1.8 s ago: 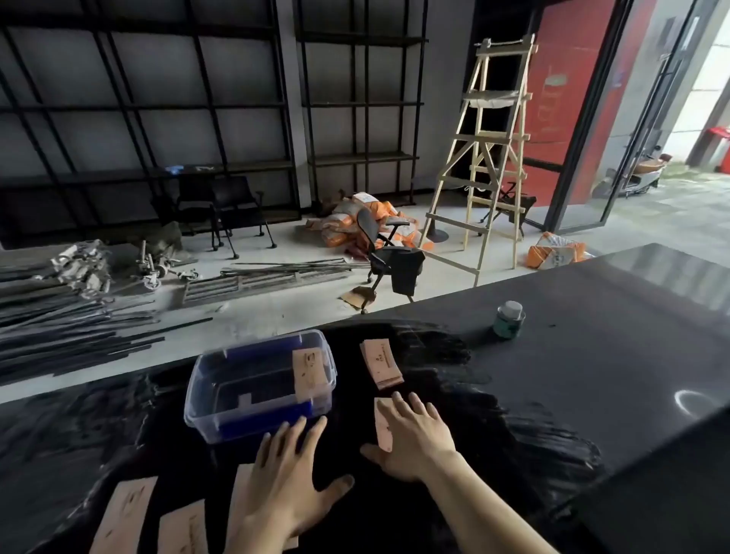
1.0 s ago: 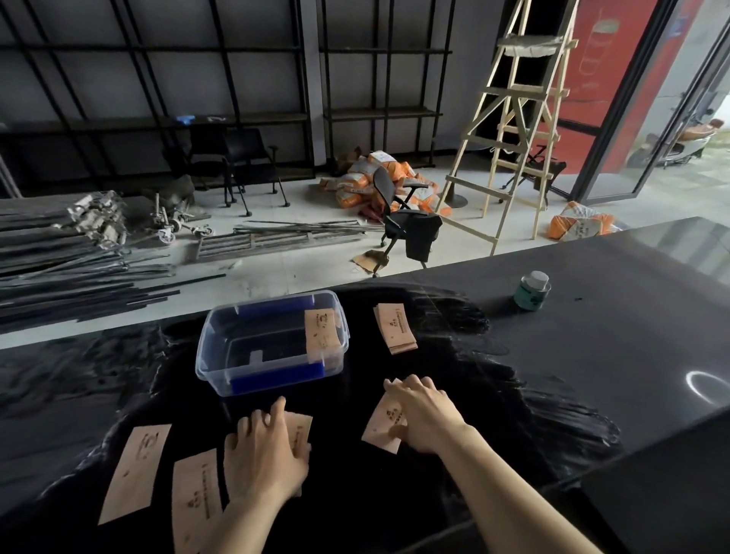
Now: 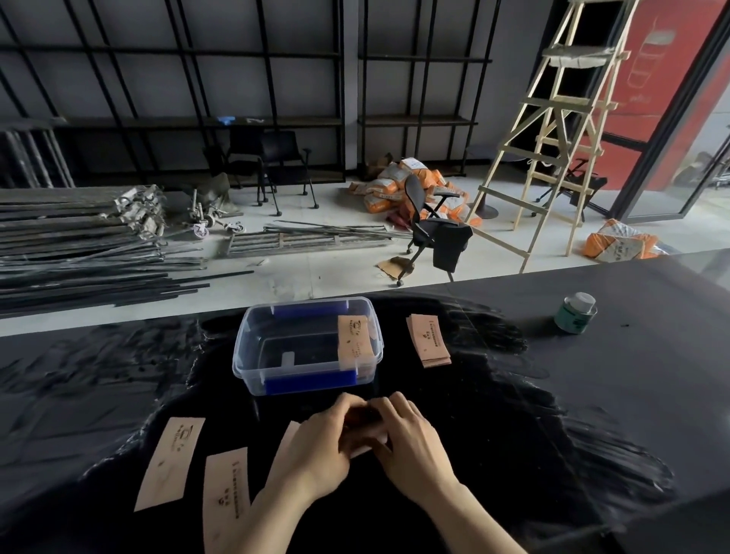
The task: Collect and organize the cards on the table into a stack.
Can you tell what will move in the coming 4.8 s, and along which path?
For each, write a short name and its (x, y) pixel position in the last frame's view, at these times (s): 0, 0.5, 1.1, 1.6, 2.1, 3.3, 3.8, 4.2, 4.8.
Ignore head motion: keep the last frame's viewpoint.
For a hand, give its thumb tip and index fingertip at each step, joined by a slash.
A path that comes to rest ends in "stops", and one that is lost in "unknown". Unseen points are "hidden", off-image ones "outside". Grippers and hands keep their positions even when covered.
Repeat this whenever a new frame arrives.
brown printed card stack: (365, 434) (348, 429) (330, 431) (289, 434) (288, 440) (276, 434) (282, 432) (291, 422) (397, 406)
brown printed card: (285, 450) (295, 462) (325, 446) hidden hidden hidden hidden hidden hidden
brown printed card: (226, 498) (226, 498) (226, 498) (217, 527) (217, 493) hidden hidden hidden hidden
brown printed card: (170, 461) (170, 461) (170, 461) (170, 461) (170, 461) (189, 446) hidden hidden hidden
left hand: (369, 451)/(374, 412) (317, 465)/(287, 431) (301, 436)/(329, 397) (241, 452)/(188, 426) (249, 481)/(206, 454) (171, 472)/(163, 430) (239, 427)/(273, 418) (301, 420)/(297, 406) (399, 419)/(395, 400)
right hand: (367, 437)/(364, 404) (373, 420)/(370, 414) (353, 427)/(335, 386) (320, 426)/(314, 410) (318, 424)/(312, 415) (302, 429)/(297, 412) (315, 423)/(306, 383) (317, 420)/(309, 404) (411, 396)/(414, 382)

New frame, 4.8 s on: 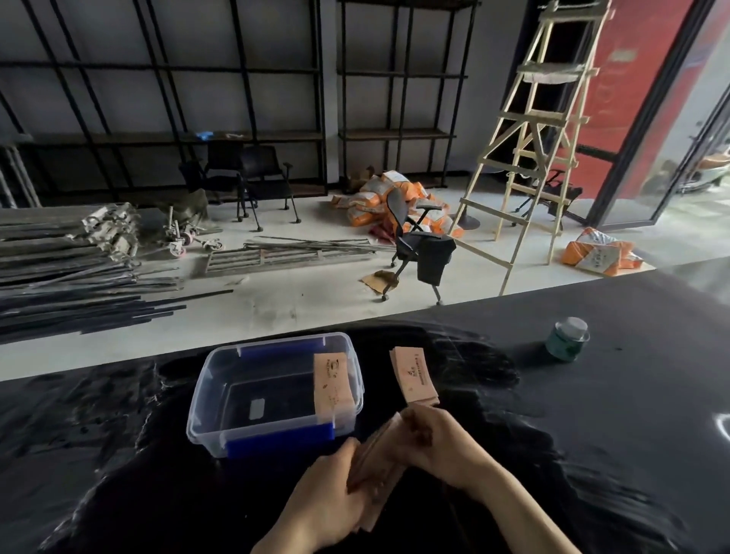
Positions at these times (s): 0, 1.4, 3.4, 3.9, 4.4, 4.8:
brown printed card stack: (379, 468) (416, 378) (291, 504) (286, 500) (284, 513) (274, 515)
small pile of brown cards: (414, 376) (425, 401) hidden hidden hidden hidden
left hand: (382, 486)/(376, 459) (424, 381)/(398, 374) (267, 473)/(289, 486) (257, 469)/(296, 476) (266, 545)/(273, 500) (257, 543)/(259, 495)
right hand: (395, 453)/(397, 436) (423, 375)/(432, 365) unknown

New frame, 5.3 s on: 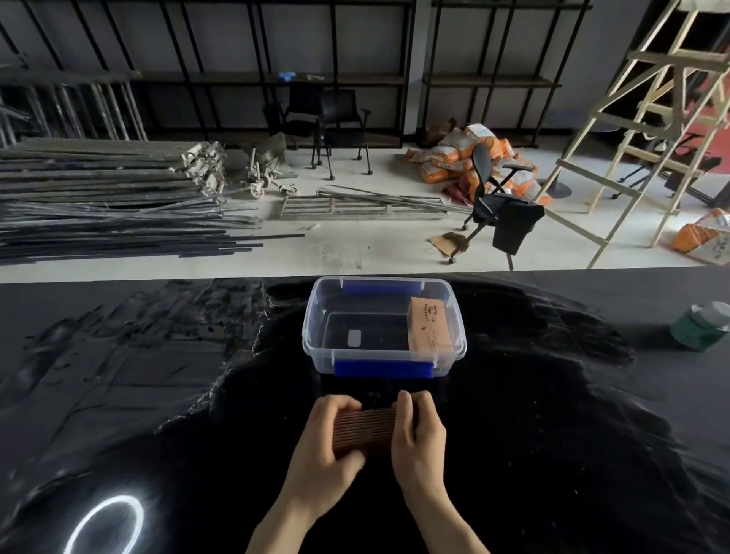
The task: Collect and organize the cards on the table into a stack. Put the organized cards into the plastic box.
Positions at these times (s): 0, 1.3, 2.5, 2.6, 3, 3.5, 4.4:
brown printed card stack: (365, 431) (365, 426) (345, 376) (347, 368) (374, 335) (397, 382) (405, 384)
clear plastic box with blue latches: (384, 327) (384, 327) (384, 327) (384, 326) (395, 370) (383, 385) (383, 385)
left hand: (364, 455)/(361, 410) (335, 390)/(346, 385) (348, 388)/(337, 367) (350, 377)/(338, 359) (378, 326)/(354, 320) (397, 381)/(346, 355) (409, 382)/(375, 366)
right hand: (403, 396)/(395, 414) (400, 390)/(385, 409) (400, 377)/(407, 329) (401, 379)/(406, 332) (417, 439)/(416, 409) (502, 381)/(505, 350) (477, 401)/(497, 361)

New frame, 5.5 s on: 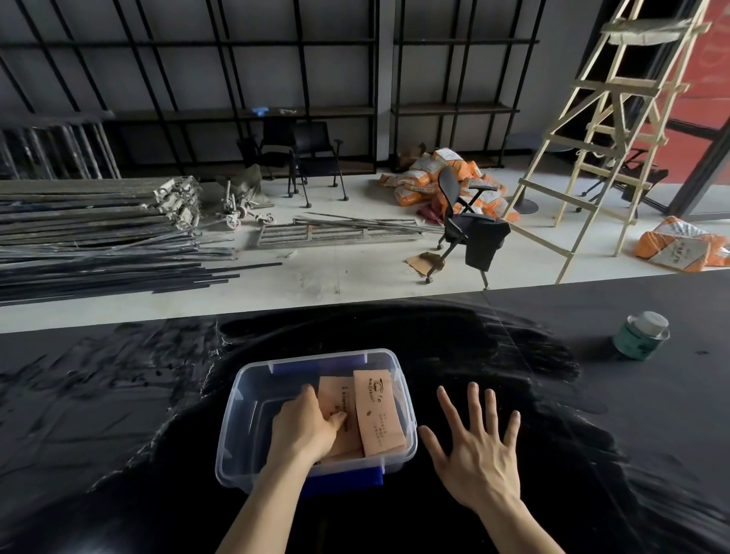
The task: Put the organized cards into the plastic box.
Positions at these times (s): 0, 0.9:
left hand: (341, 408)/(321, 397) (271, 373)/(240, 320)
right hand: (427, 427)/(446, 386) (421, 366)/(442, 331)

